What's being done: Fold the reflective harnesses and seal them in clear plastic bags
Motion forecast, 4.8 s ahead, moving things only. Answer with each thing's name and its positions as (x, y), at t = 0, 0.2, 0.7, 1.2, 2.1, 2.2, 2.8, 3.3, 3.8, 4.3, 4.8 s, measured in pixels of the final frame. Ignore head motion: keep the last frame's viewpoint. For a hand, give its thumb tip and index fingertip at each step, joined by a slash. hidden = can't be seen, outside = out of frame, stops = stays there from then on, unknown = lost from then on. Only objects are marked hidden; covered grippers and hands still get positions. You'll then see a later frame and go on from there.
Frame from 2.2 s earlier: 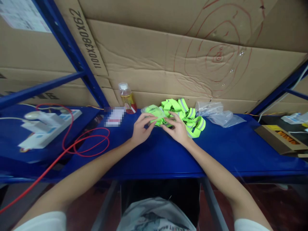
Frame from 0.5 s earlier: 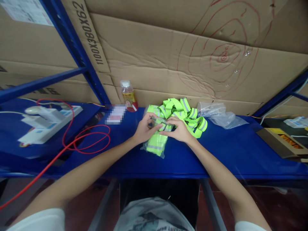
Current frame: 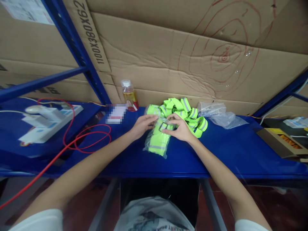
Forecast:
left hand: (159, 117)/(158, 118) (159, 118)/(157, 120) (158, 117)/(157, 118) (159, 118)/(159, 119) (155, 113)/(155, 115) (155, 113)/(155, 115) (152, 110)/(152, 114) (155, 114)/(153, 114) (156, 115)/(153, 116) (159, 119)/(155, 120) (160, 122)/(157, 123)
right hand: (161, 132)/(165, 128) (161, 133)/(163, 125) (160, 133)/(159, 124) (161, 135)/(158, 120) (167, 117)/(167, 115) (168, 116)/(167, 119) (171, 116)/(170, 118) (170, 118)/(171, 119) (170, 118)/(170, 119) (168, 119)/(169, 120) (166, 122)/(167, 123)

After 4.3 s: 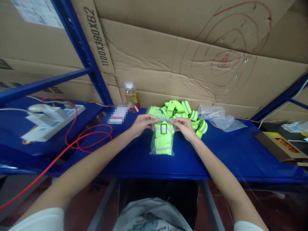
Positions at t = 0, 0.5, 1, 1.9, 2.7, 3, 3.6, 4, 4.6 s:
neon reflective harness in clear bag: (163, 138) (164, 140) (164, 141) (162, 142) (162, 147) (162, 147) (163, 146) (161, 140) (160, 134)
left hand: (160, 120)/(156, 122) (162, 123)/(159, 125) (162, 123)/(159, 125) (159, 124)/(157, 125) (165, 128)/(162, 130) (164, 128)/(161, 129) (163, 128)/(160, 129) (160, 123)/(157, 125) (157, 120)/(153, 122)
right hand: (170, 121)/(170, 122) (168, 124)/(168, 124) (168, 123)/(168, 123) (166, 124)/(167, 124) (163, 128)/(164, 129) (163, 128)/(164, 130) (164, 127)/(165, 129) (163, 126)/(162, 125) (160, 135)/(164, 133)

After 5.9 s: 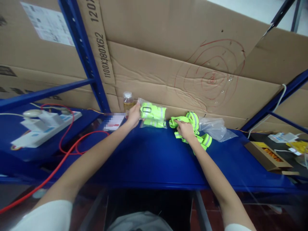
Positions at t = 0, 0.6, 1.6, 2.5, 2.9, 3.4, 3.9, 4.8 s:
neon reflective harness in clear bag: (153, 111) (155, 116) stops
empty clear plastic bag: (212, 124) (212, 124) (221, 114) (163, 142) (161, 136) (153, 115) (160, 110) (159, 113)
neon reflective harness with black buckle: (181, 123) (182, 126) (181, 125) (181, 125) (181, 125) (181, 125) (181, 125) (171, 134)
loose neon reflective harness: (201, 136) (206, 138) (192, 137) stops
left hand: (142, 100)/(144, 108) (148, 110)/(146, 107) (153, 129)/(157, 120) (159, 132)/(160, 134) (154, 125)/(152, 128) (149, 118)/(146, 119) (154, 109)/(147, 100) (160, 138)/(162, 138)
right hand: (180, 127)/(175, 121) (181, 122)/(181, 118) (217, 117)/(218, 116) unknown

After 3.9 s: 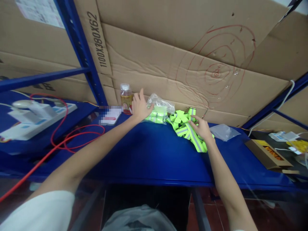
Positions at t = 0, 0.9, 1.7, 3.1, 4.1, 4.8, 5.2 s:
neon reflective harness with black buckle: (182, 123) (171, 130) (166, 130) (166, 145) (164, 140) (168, 143) (168, 141)
left hand: (154, 104)/(146, 93) (159, 134)/(162, 134) (154, 125)/(151, 120) (161, 136)/(162, 131) unknown
right hand: (190, 121)/(190, 116) (169, 151)/(166, 149) (171, 141)/(174, 138) (161, 151)/(172, 144) (168, 152)/(164, 138) (170, 133)/(169, 126) (167, 143)/(168, 133)

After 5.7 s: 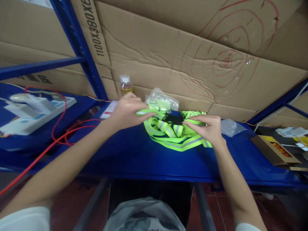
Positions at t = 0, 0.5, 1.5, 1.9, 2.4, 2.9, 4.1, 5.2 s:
neon reflective harness with black buckle: (173, 128) (172, 128) (172, 113) (167, 117) (166, 121) (167, 118) (175, 89) (166, 133)
right hand: (184, 124)/(188, 121) (222, 114)/(225, 119) (230, 97)/(224, 98) (219, 116)/(217, 108) (217, 113)/(212, 116) (218, 107)/(215, 107) (279, 75)/(277, 92) (200, 122)/(205, 120)

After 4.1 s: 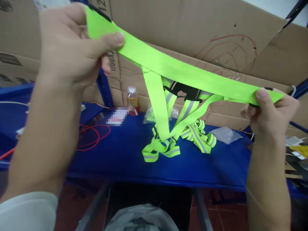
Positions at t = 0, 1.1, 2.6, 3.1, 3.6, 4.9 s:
neon reflective harness with black buckle: (176, 99) (167, 138) (160, 140) (168, 123) (168, 130) (169, 119)
right hand: (251, 92)/(255, 103) (198, 128)/(202, 126) (165, 135)/(173, 131) (174, 123)/(179, 122) (177, 133)/(165, 112) (175, 115)/(185, 116)

